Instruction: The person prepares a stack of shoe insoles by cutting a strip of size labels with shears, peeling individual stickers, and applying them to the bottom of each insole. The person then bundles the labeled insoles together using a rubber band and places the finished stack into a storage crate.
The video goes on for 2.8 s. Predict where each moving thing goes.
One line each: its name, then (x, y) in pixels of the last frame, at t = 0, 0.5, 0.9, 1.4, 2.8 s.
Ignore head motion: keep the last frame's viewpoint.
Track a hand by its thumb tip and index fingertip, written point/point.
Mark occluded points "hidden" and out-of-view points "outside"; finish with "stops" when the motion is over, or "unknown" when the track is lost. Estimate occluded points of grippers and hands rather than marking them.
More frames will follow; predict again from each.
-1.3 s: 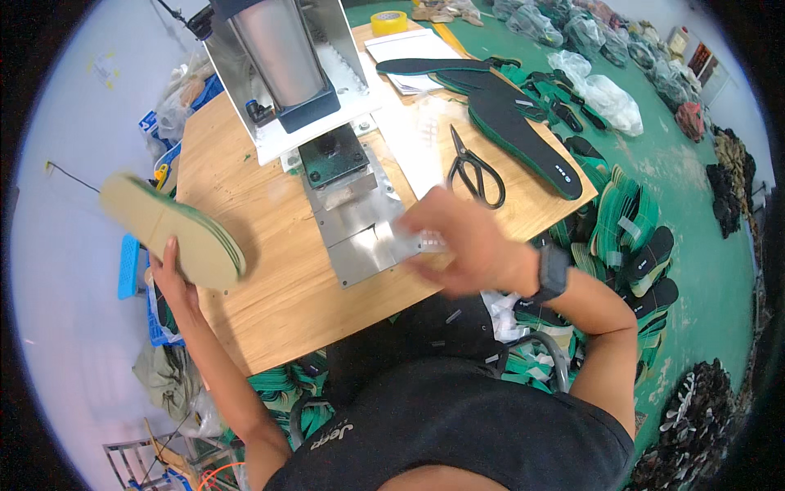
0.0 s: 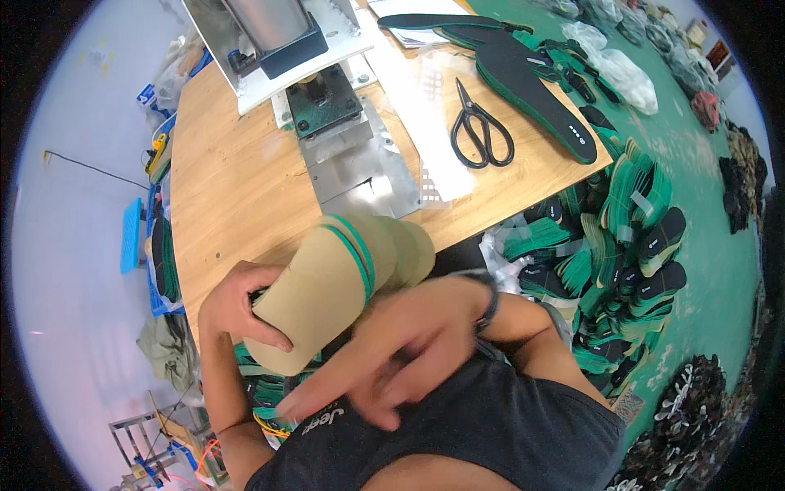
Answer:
stack of green-edged insoles: (340, 282) (288, 291) (251, 251) (309, 246) (312, 257)
left hand: (289, 350)/(297, 287) (243, 295)/(241, 274) (250, 299)/(182, 224) (255, 280)/(226, 252) (267, 292)/(235, 250)
right hand: (406, 399)/(302, 387) (274, 253)/(274, 263) (299, 269)/(262, 228) (365, 263)/(324, 208) (376, 254)/(361, 192)

